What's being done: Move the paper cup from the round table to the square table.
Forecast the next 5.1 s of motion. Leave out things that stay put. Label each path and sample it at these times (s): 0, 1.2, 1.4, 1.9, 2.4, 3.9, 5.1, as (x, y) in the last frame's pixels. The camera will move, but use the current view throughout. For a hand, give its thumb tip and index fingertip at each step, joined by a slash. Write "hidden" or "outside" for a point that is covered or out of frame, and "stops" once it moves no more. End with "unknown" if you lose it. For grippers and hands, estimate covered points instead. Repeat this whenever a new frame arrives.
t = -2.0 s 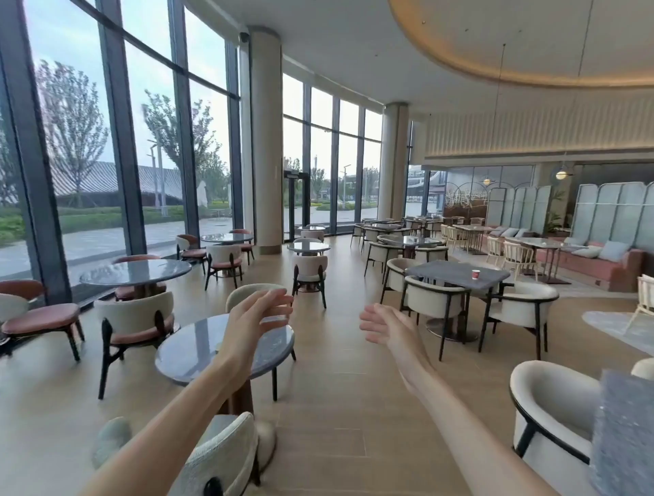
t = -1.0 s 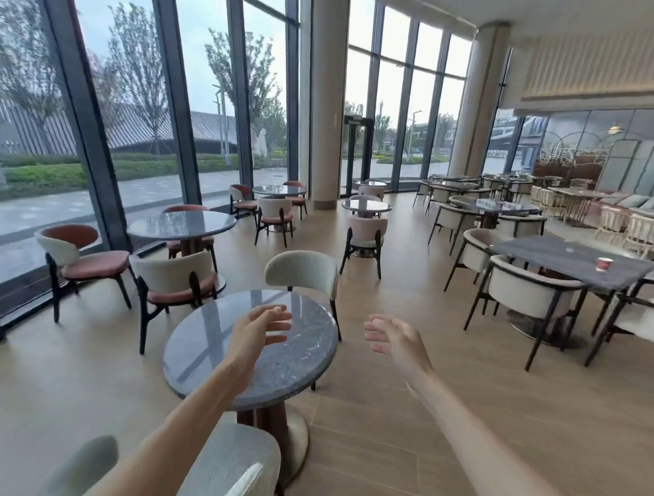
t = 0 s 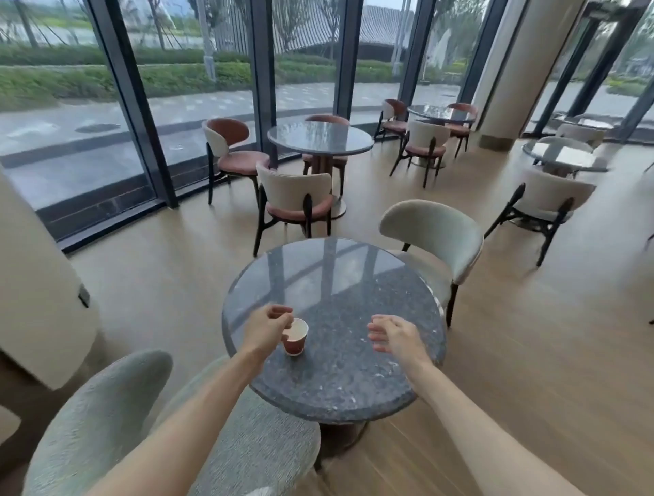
red paper cup: (294, 337) (388, 276) (448, 261) (646, 272) outside outside outside
left hand: (287, 319)/(292, 315) (387, 276)/(389, 248) (449, 260)/(450, 227) (644, 264)/(639, 240) outside outside outside
right hand: (377, 320)/(369, 322) (393, 284)/(399, 273) (433, 268)/(448, 250) (629, 270)/outside outside outside outside

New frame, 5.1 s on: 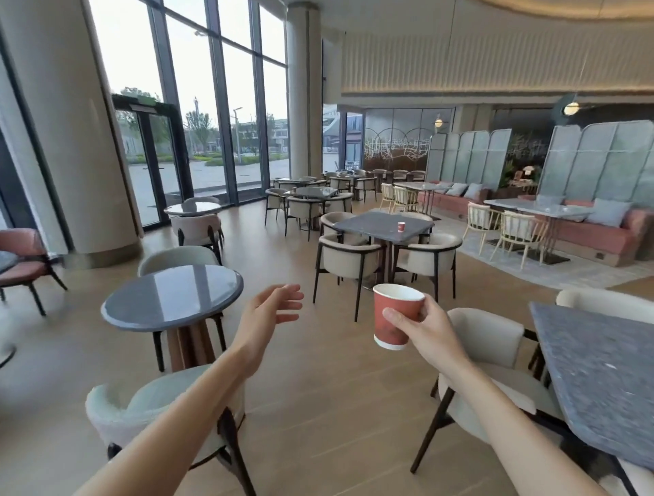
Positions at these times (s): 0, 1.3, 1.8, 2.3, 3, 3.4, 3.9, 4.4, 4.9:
red paper cup: (395, 316) (323, 208) (315, 196) (303, 194) (297, 185) (296, 183) (302, 178) (315, 177) (330, 175)
left hand: (289, 289)/(300, 290) (294, 204)/(299, 204) (291, 189)/(294, 189) (283, 189)/(286, 188) (280, 180)/(283, 180) (280, 179)/(283, 179) (289, 174)/(291, 174) (304, 171)/(305, 171) (321, 172)/(323, 173)
right hand: (383, 313)/(397, 298) (319, 207)/(323, 204) (312, 195)/(314, 193) (301, 193)/(303, 192) (296, 184)/(298, 183) (294, 182)/(296, 181) (300, 177)/(303, 176) (314, 175)/(316, 175) (329, 175)/(331, 174)

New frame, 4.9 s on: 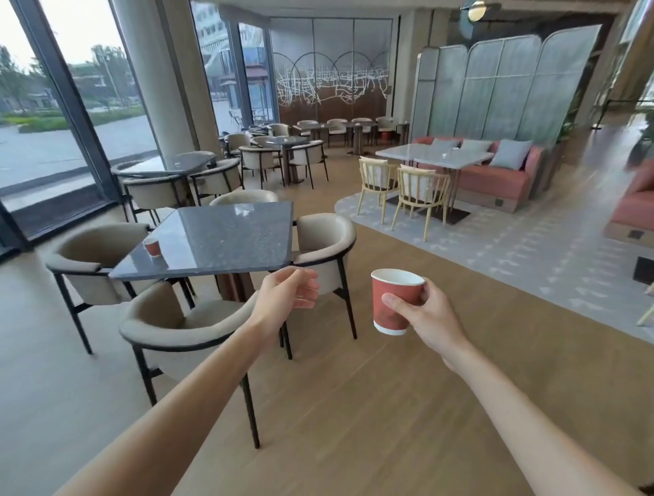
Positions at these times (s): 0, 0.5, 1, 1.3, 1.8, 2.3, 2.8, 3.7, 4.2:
red paper cup: (394, 301) (413, 211) (413, 165) (404, 167) (395, 143) (383, 132) (364, 131) (343, 118) (333, 117)
left hand: (304, 276)/(317, 278) (356, 197)/(365, 199) (373, 159)/(379, 160) (373, 165)/(377, 165) (373, 140)/(377, 140) (364, 127)/(366, 127) (347, 130)/(349, 130) (329, 116)/(331, 117) (324, 115)/(325, 116)
right hand: (385, 299)/(397, 282) (406, 207)/(417, 201) (408, 162)/(414, 160) (400, 166)/(405, 163) (392, 140)/(396, 139) (381, 130)/(383, 129) (362, 130)/(364, 130) (341, 117)/(342, 116) (331, 117)/(333, 116)

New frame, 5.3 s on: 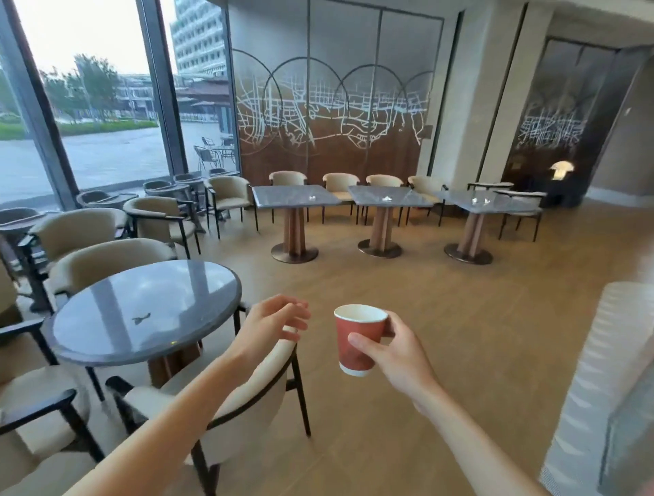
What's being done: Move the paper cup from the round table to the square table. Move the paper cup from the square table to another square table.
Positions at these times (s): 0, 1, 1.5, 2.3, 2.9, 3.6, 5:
red paper cup: (359, 339) (347, 179) (320, 175) (280, 163) (257, 159) (251, 162) (262, 177)
left hand: (295, 308)/(306, 309) (329, 177)/(332, 179) (311, 168)/(313, 170) (278, 155)/(278, 155) (253, 154)/(253, 154) (249, 160)/(249, 159) (259, 178)/(261, 178)
right hand: (350, 340)/(363, 319) (343, 183)/(349, 175) (317, 177)/(322, 170) (280, 159)/(282, 155) (256, 158)/(258, 154) (250, 163)/(253, 160) (259, 179)/(266, 179)

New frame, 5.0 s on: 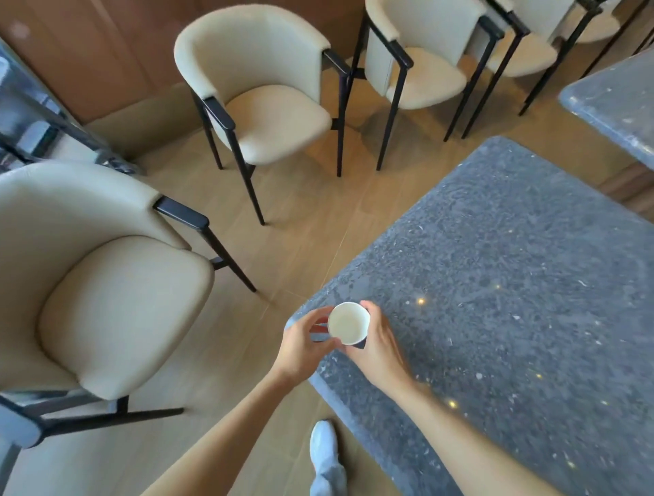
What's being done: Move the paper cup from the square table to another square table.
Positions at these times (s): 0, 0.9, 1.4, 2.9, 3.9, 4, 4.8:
red paper cup: (348, 324) outside hidden hidden hidden hidden hidden
left hand: (337, 345)/(333, 313) outside unknown
right hand: (336, 346)/(362, 304) outside unknown

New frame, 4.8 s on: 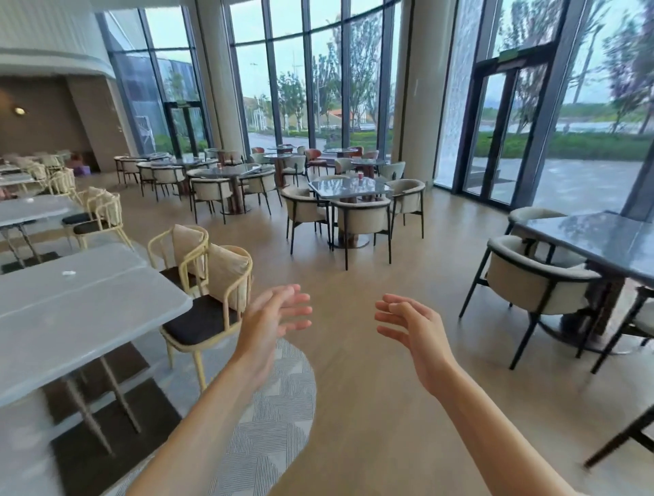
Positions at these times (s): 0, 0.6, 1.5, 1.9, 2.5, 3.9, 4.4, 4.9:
left hand: (290, 292)/(301, 293) (320, 207)/(327, 209) (370, 172)/(374, 173) (383, 169)/(387, 169) (408, 158)/(411, 159) (420, 151)/(422, 151) (429, 151)/(431, 150) (437, 148)/(438, 147)
right hand: (394, 311)/(382, 301) (374, 215)/(367, 210) (386, 177)/(383, 176) (402, 174)/(398, 173) (424, 162)/(421, 161) (432, 151)/(429, 151) (439, 151)/(437, 150) (446, 148)/(444, 147)

